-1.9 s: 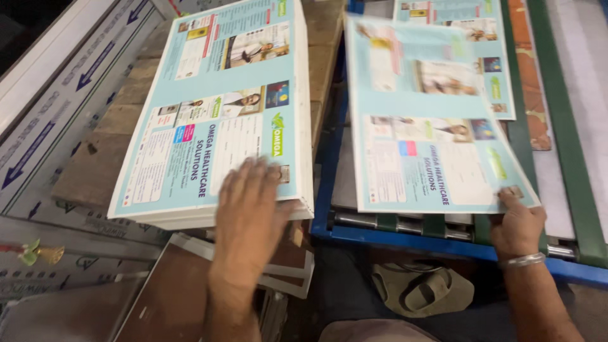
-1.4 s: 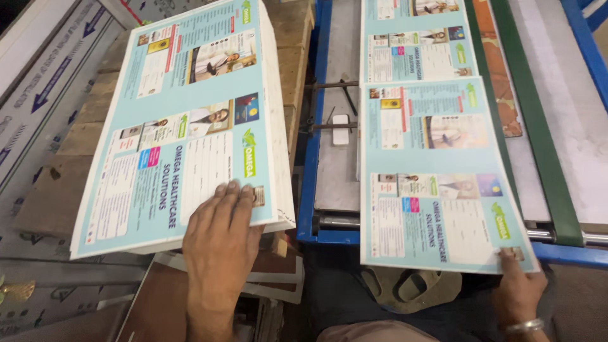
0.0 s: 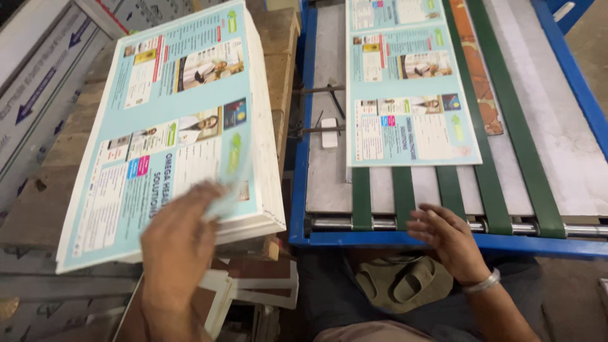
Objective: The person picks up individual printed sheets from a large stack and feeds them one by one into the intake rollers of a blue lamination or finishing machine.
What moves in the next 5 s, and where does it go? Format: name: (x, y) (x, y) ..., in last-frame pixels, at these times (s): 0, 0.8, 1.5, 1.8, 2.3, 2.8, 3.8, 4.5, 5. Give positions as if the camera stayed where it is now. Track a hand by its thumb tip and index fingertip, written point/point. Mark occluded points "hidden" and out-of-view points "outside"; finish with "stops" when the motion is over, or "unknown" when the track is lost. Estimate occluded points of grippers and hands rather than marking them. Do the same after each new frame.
light blue printed Omega sheet: (171, 106) (389, 121) (420, 162) (419, 140) outside stops
light blue printed Omega sheet: hidden (166, 109) (178, 105) (177, 112) (174, 107) (211, 122) (422, 162) (414, 143) (410, 32)
light blue printed Omega sheet: hidden hidden hidden hidden hidden (108, 142) (174, 109) (176, 112) (163, 106)
left hand: (218, 220)/(216, 189) (260, 223)/(227, 185) (239, 230)/(226, 193) (237, 233)/(227, 196) (234, 231)/(223, 195) (308, 229)/(303, 212) (249, 223)/(240, 190) (241, 223)/(236, 196) (218, 231)/(214, 203)
right hand: (433, 212)/(420, 204) (479, 193)/(477, 187) (498, 254)/(498, 247) (486, 215)/(486, 207) (476, 213)/(464, 210) (393, 234)/(369, 216) (498, 253)/(501, 247) (481, 220)/(480, 217) (469, 215)/(461, 211)

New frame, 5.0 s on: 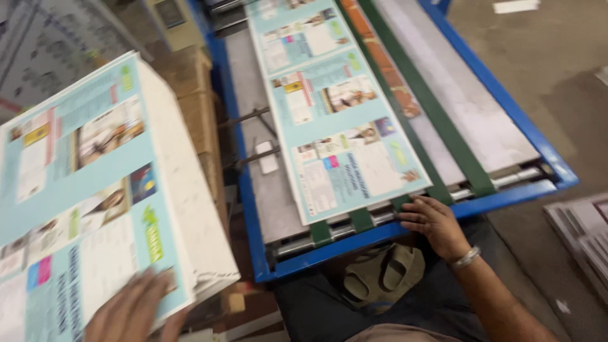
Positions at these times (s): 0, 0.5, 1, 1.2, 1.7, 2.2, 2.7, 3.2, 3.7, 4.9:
light blue printed Omega sheet: (62, 199) (78, 172) (203, 154) (301, 130) (354, 160) (345, 155) (332, 132) (267, 130) stops
light blue printed Omega sheet: hidden (69, 188) (69, 188) (69, 188) (70, 198) (69, 204) (60, 205) (59, 211) (255, 148) (354, 160)
light blue printed Omega sheet: hidden hidden hidden hidden hidden hidden hidden outside outside (73, 196)
left hand: (173, 306)/(159, 279) (234, 279)/(208, 246) (268, 295)/(236, 256) (197, 289)/(164, 257) (198, 290)/(175, 257) (196, 293)/(173, 263) (199, 296)/(174, 264) (190, 291)/(194, 255) (260, 305)/(214, 269) (194, 289)/(170, 260)
right hand: (419, 201)/(412, 198) (356, 208)/(345, 201) (335, 200)/(327, 188) (402, 178)/(402, 175) (450, 217)/(449, 209) (439, 208)/(437, 204) (421, 185)/(412, 186) (374, 219)/(355, 210) (385, 188)/(380, 188) (443, 216)/(443, 210)

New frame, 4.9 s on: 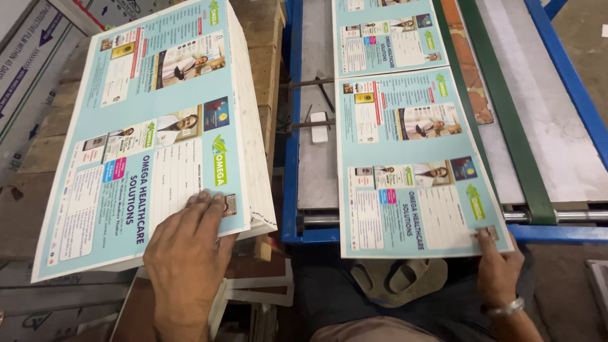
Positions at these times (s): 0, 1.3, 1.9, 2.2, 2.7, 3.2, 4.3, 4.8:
light blue printed Omega sheet: (409, 152) (379, 28) (379, 28) (379, 28) (379, 28) (379, 28) hidden hidden
light blue printed Omega sheet: (152, 114) (239, 114) (407, 127) (418, 149) (411, 157) (404, 124) (382, 31) (382, 31)
light blue printed Omega sheet: hidden (105, 123) (105, 123) (147, 112) (153, 112) (147, 112) (339, 107) (418, 149)
left hand: (231, 231)/(218, 198) (336, 244)/(333, 207) (228, 224)/(216, 193) (223, 229)/(220, 200) (225, 229)/(222, 202) (230, 229)/(218, 202) (287, 248)/(252, 202) (224, 212)/(214, 188)
right hand: (483, 234)/(484, 228) (375, 244)/(350, 215) (485, 197)/(488, 188) (491, 235)/(491, 227) (486, 245)/(488, 236) (472, 206)/(460, 204) (441, 188)/(445, 176) (484, 233)/(488, 225)

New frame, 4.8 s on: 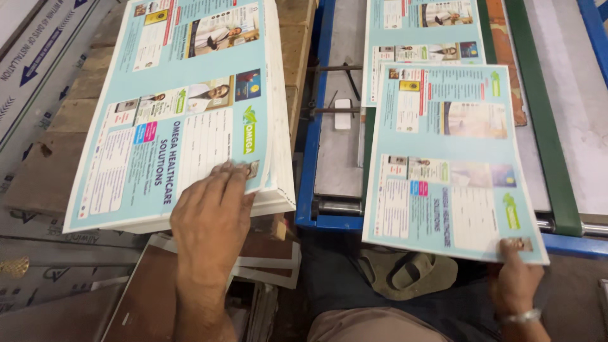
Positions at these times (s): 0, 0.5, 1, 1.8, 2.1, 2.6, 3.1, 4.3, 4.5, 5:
light blue printed Omega sheet: (445, 148) (435, 168) (435, 131) (445, 72) (445, 72) (445, 72) (445, 72) (445, 72) (445, 72) hidden
light blue printed Omega sheet: (181, 80) (194, 83) (193, 83) (262, 83) (340, 81) (454, 124) (439, 168) (433, 13) stops
light blue printed Omega sheet: hidden hidden hidden (184, 80) (184, 80) (184, 80) (192, 79) (179, 82) (186, 82) (351, 92)
left hand: (249, 192)/(242, 168) (243, 201)/(239, 174) (244, 207)/(242, 178) (348, 229)/(346, 198) (357, 262)/(340, 214) (263, 198)/(252, 167) (251, 197)/(249, 172) (212, 192)/(213, 162) (207, 204)/(221, 175) (434, 293)/(436, 284)
right hand: (504, 241)/(509, 233) (493, 273)/(495, 268) (493, 216)/(491, 209) (411, 238)/(386, 210) (435, 198)/(428, 189) (511, 214)/(510, 207) (504, 280)/(504, 276) (472, 221)/(457, 214) (444, 217)/(428, 206) (459, 202)/(457, 190)

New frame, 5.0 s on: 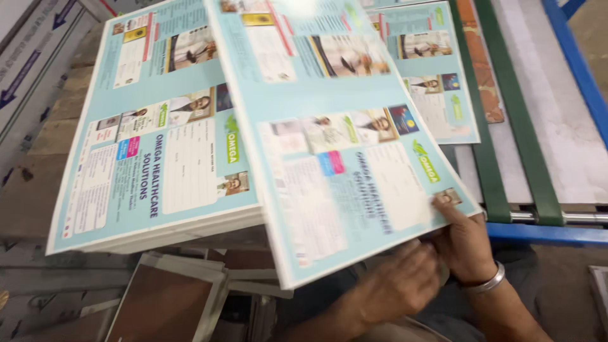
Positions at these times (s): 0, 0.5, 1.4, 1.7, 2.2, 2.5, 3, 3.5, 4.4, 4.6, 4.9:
light blue printed Omega sheet: (328, 100) (413, 144) (418, 144) (410, 120) (397, 3) stops
light blue printed Omega sheet: (161, 97) (161, 97) (161, 97) (161, 97) (161, 97) (161, 97) (149, 85) (166, 80) (415, 125) (412, 110) (410, 91)
light blue printed Omega sheet: hidden hidden hidden hidden hidden hidden hidden (241, 144) (170, 81) (175, 87) (174, 84)
left hand: (423, 289)/(424, 280) (427, 323)/(425, 320) (448, 334)/(445, 327) (454, 340)/(461, 331) (438, 319)/(428, 304) (281, 222)/(234, 179) (213, 175)/(212, 172) (200, 166)/(205, 157) (241, 210)/(229, 175) (229, 206)/(226, 172) (228, 206)/(224, 178)
right hand: (439, 199)/(437, 187) (482, 218)/(483, 210) (484, 228)/(486, 223) (472, 187)/(476, 181) (485, 200)/(476, 198) (480, 208)/(469, 203) (438, 205)/(426, 197) (395, 207)/(377, 192) (473, 208)/(478, 197) (470, 184)/(479, 179) (459, 161)/(457, 157)

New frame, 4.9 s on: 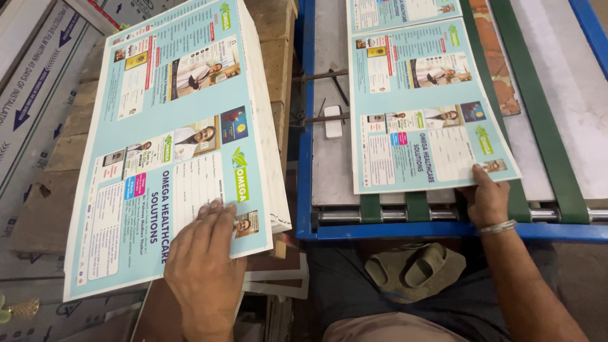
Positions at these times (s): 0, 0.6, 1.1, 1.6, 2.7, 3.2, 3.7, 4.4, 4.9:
light blue printed Omega sheet: (422, 99) (396, 23) (396, 23) (396, 23) (396, 23) (396, 23) hidden hidden hidden
light blue printed Omega sheet: (169, 123) (163, 131) (338, 115) (435, 143) (413, 99) stops
light blue printed Omega sheet: hidden hidden (162, 120) (166, 113) (165, 122) (176, 122) (363, 108) (433, 162) (427, 141)
left hand: (234, 234)/(227, 207) (218, 241)/(230, 206) (302, 266)/(268, 218) (249, 232)/(224, 197) (240, 240)/(225, 206) (233, 228)/(233, 202) (304, 263)/(274, 218) (248, 231)/(233, 194) (238, 225)/(232, 198)
right hand: (477, 167)/(475, 162) (411, 211)/(390, 195) (456, 188)/(458, 183) (513, 220)/(517, 213) (489, 199)/(478, 197) (424, 226)/(403, 205) (463, 191)/(465, 182) (508, 259)/(512, 249) (493, 222)/(491, 222)

